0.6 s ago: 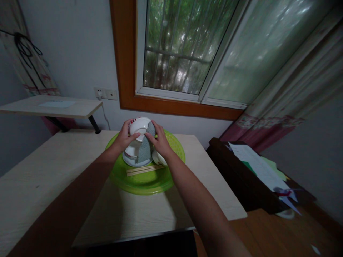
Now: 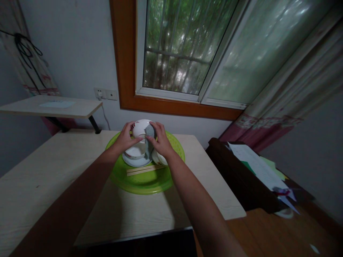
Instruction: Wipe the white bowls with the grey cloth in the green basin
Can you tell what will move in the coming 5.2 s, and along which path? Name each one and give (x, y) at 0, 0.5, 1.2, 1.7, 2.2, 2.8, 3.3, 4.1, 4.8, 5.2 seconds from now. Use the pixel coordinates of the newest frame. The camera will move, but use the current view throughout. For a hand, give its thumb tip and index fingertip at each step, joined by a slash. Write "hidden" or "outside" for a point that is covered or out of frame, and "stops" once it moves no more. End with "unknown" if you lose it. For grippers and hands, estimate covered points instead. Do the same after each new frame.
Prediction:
grey cloth: (150, 140) (150, 135) (152, 135) (154, 134) (155, 134) (153, 137) (151, 138) (150, 139) (151, 139) (153, 137)
left hand: (142, 138)/(136, 123) (142, 138)/(137, 126) (142, 139)/(137, 126) (142, 138)/(137, 127) (141, 137)/(137, 126) (139, 134)/(134, 125) (138, 133)/(133, 124) (137, 131)/(133, 124) (137, 130)/(134, 125) (139, 132)/(137, 122)
right hand: (148, 137)/(150, 123) (148, 135)/(151, 123) (148, 135)/(152, 124) (152, 131)/(153, 124) (155, 128)/(153, 125) (152, 130)/(152, 126) (148, 134)/(152, 124) (146, 138)/(151, 123) (146, 138)/(152, 123) (148, 134)/(156, 121)

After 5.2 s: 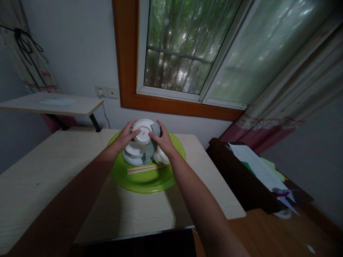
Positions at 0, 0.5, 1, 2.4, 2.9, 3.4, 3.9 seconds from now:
white bowl with red pattern: (143, 131) (141, 138) (142, 138) (134, 137) stops
grey cloth: (154, 136) (152, 136) (153, 136) (138, 140) (137, 145) stops
left hand: (140, 130)/(138, 121) (136, 126)/(136, 130) (142, 134)/(142, 125) (129, 125)/(130, 125) (126, 125)/(126, 124) stops
right hand: (149, 133)/(157, 120) (147, 138)/(152, 123) (149, 133)/(156, 124) (141, 143)/(136, 137) (141, 144)/(138, 139) (140, 144)/(138, 139) (142, 141)/(139, 137)

